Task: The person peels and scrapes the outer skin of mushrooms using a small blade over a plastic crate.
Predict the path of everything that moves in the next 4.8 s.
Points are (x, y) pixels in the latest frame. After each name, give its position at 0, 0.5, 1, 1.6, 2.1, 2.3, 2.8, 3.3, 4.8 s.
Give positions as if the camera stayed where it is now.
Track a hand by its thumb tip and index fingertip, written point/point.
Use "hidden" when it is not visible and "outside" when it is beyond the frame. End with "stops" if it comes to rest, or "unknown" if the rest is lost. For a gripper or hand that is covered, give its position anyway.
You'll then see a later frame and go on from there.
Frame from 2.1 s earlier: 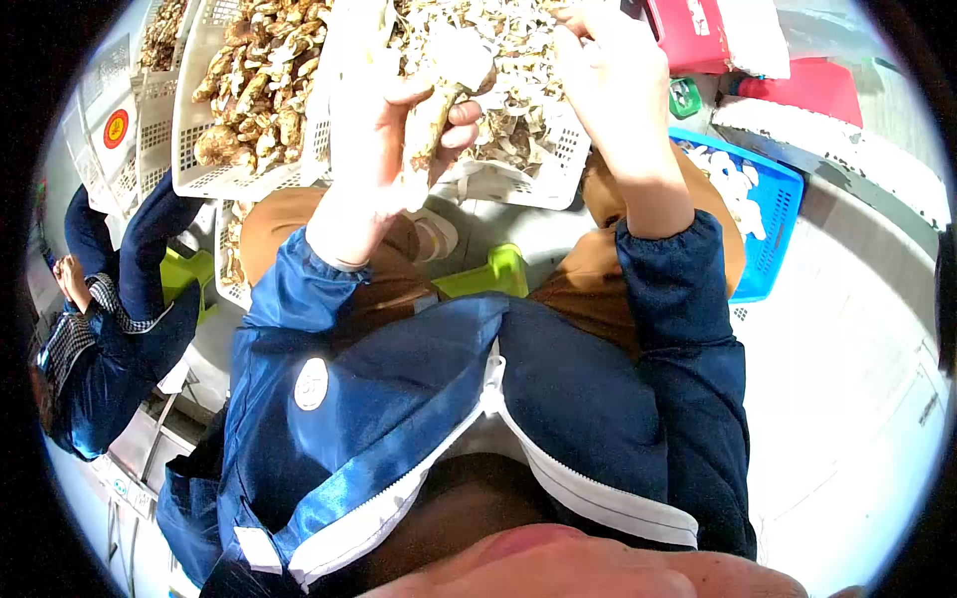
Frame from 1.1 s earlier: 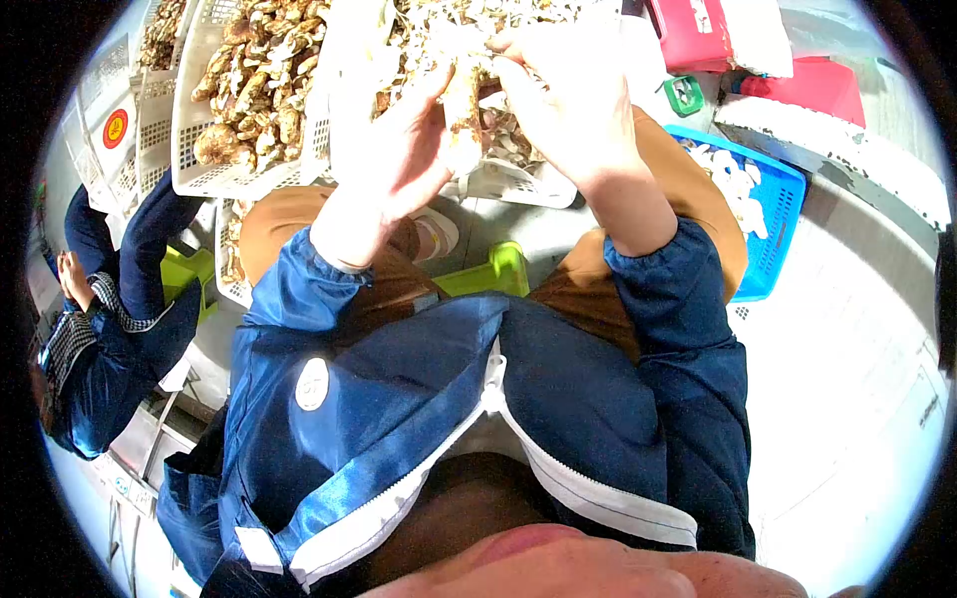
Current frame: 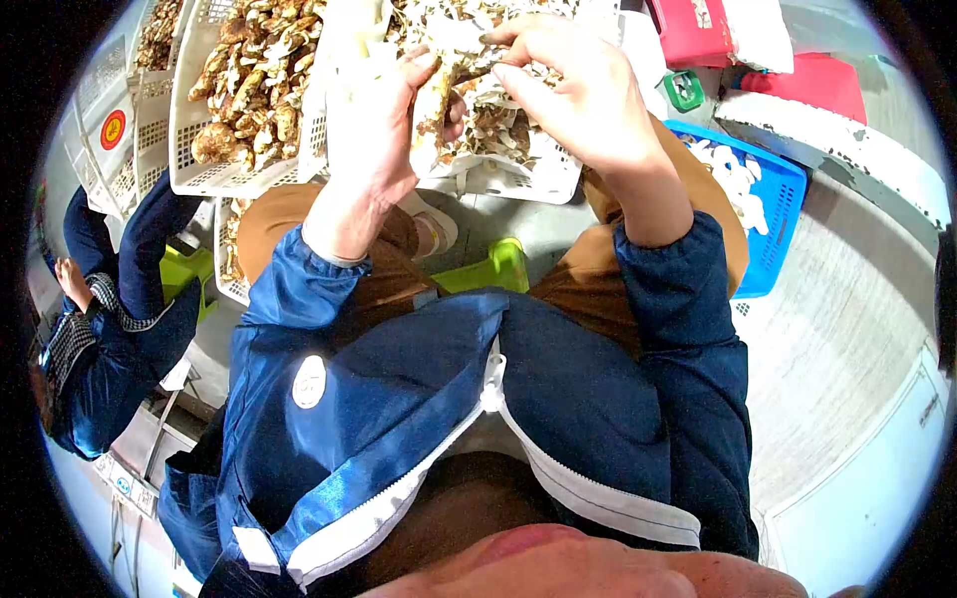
long-stemmed mushroom: (435, 93) (441, 96) (432, 100) (444, 95) (444, 100) (432, 99) (462, 104) (465, 102) (452, 100)
small metal blade: (478, 70) (487, 64) (533, 38) (508, 66) (537, 41) (511, 49) (474, 63) (473, 61) (548, 24)
left hand: (427, 54)/(449, 56) (435, 58)/(455, 72) (412, 67)/(459, 74) (455, 91)/(464, 75) (437, 93)/(460, 70) (415, 61)/(444, 55) (451, 76)/(450, 47) (455, 80)/(453, 51) (461, 90)/(462, 52)
right hand: (505, 70)/(514, 61) (511, 70)/(516, 62) (553, 41)/(559, 39) (529, 81)/(526, 69) (545, 54)/(546, 58) (534, 52)/(544, 54) (485, 77)/(487, 54) (486, 83)/(483, 57) (565, 33)/(568, 35)

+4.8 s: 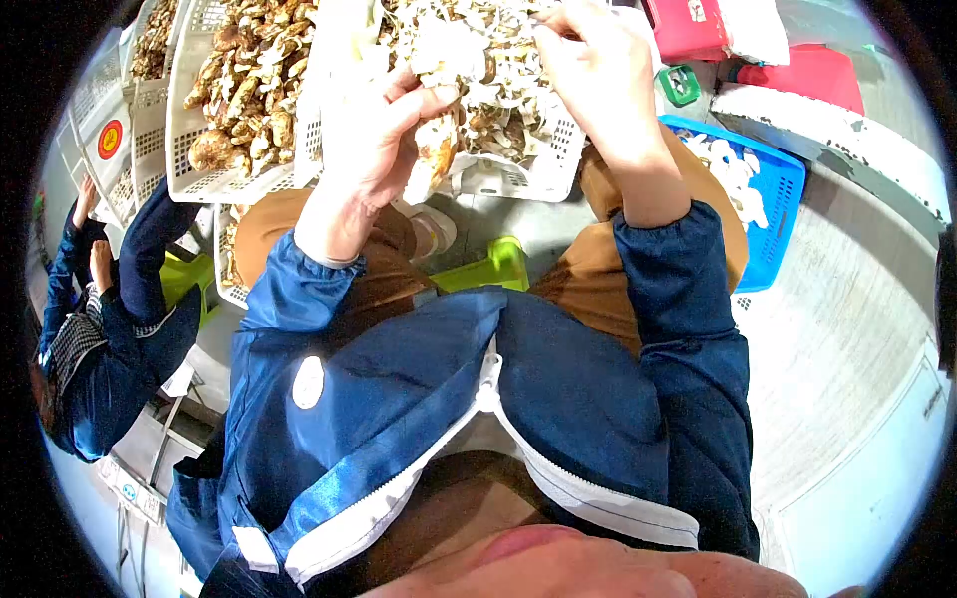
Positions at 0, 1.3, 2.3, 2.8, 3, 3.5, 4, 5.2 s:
small metal blade: (535, 22) (471, 67) (519, 44) (488, 62) (487, 65) (570, 19) (512, 89) (559, 27)
left hand: (449, 91)/(450, 53) (424, 82)/(441, 72) (431, 81)/(445, 48) (437, 74)/(464, 66) (441, 76)/(468, 57) (441, 99)/(443, 57) (447, 113)/(458, 58) (451, 109)/(454, 44)
right hand: (552, 30)/(556, 32) (488, 73)/(495, 66) (540, 45)/(544, 47) (501, 69)/(508, 58) (503, 75)/(499, 57) (585, 32)/(582, 26) (534, 103)/(541, 89) (568, 32)/(562, 29)

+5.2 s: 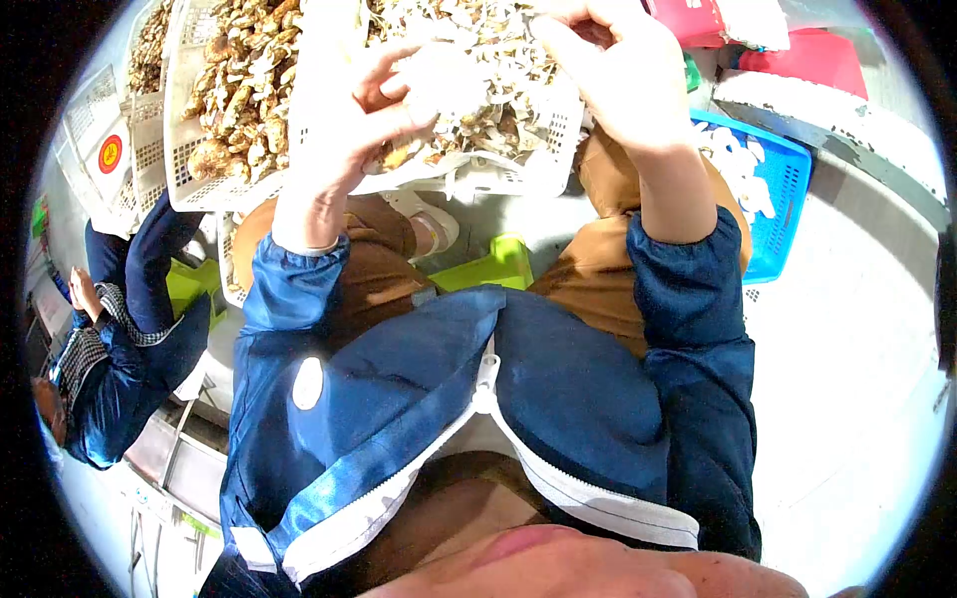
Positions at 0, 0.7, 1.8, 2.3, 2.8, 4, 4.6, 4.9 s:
long-stemmed mushroom: (429, 102) (398, 69) (426, 62) (428, 66) (404, 74) (401, 75) (412, 81) (405, 77)
small metal blade: (528, 18) (427, 78) (443, 88) (491, 22) (437, 96) hidden (435, 112) (430, 101)
left hand: (428, 110)/(430, 44) (343, 57)/(377, 44) (372, 66)/(403, 36) (370, 73)/(408, 39) (355, 78)/(398, 49) (350, 78)/(399, 55) (353, 74)/(413, 51) (360, 79)/(406, 49)
right hand: (538, 21)/(532, 19) (443, 77)/(451, 70) (465, 85)/(479, 81) (519, 35)/(525, 39) (474, 86)/(484, 83) outside (461, 117)/(468, 110) (447, 107)/(450, 93)

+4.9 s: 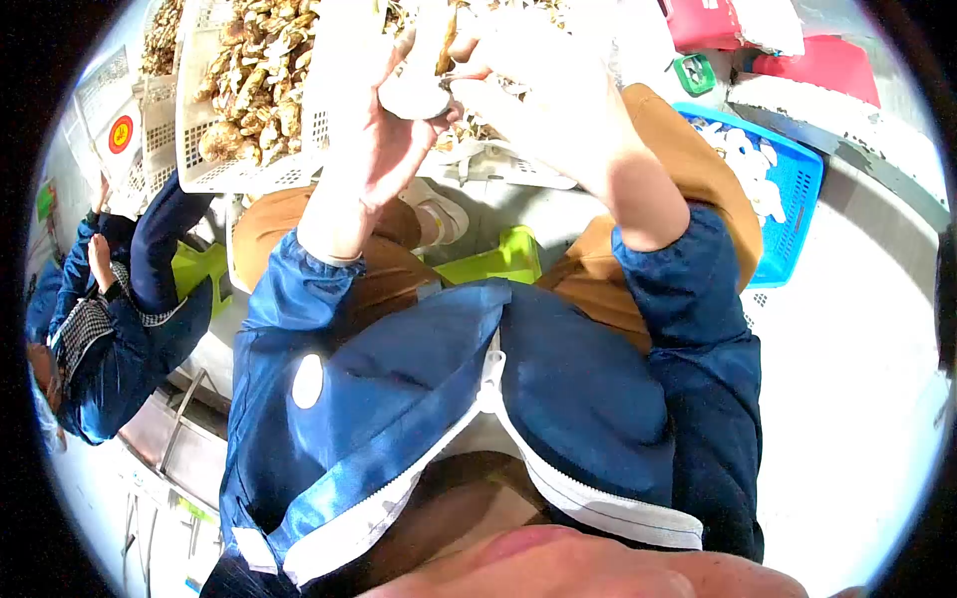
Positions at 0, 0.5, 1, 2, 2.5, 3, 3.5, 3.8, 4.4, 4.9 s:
long-stemmed mushroom: (425, 57) (422, 56) (430, 60) (432, 68) (428, 69) (426, 67) (427, 68) (434, 72) (446, 81) (423, 71)
small metal blade: (450, 79) (512, 22) (455, 69) (453, 92) (452, 104) (443, 93) (450, 75) (460, 65) (485, 45) (461, 71)
left hand: (380, 56)/(427, 31) (379, 60)/(426, 47) (402, 57)/(419, 29) (398, 61)/(439, 48) (403, 54)/(430, 37) (413, 53)/(437, 28) (401, 56)/(413, 32) (402, 59)/(439, 39) (431, 79)/(447, 47) (366, 59)/(436, 53)
right hand: (468, 86)/(471, 72) (526, 20)/(528, 22) (475, 72)/(482, 72) outside (475, 106)/(484, 94) (459, 99)/(462, 83) (460, 87)/(464, 72) outside (505, 49)/(517, 48) outside

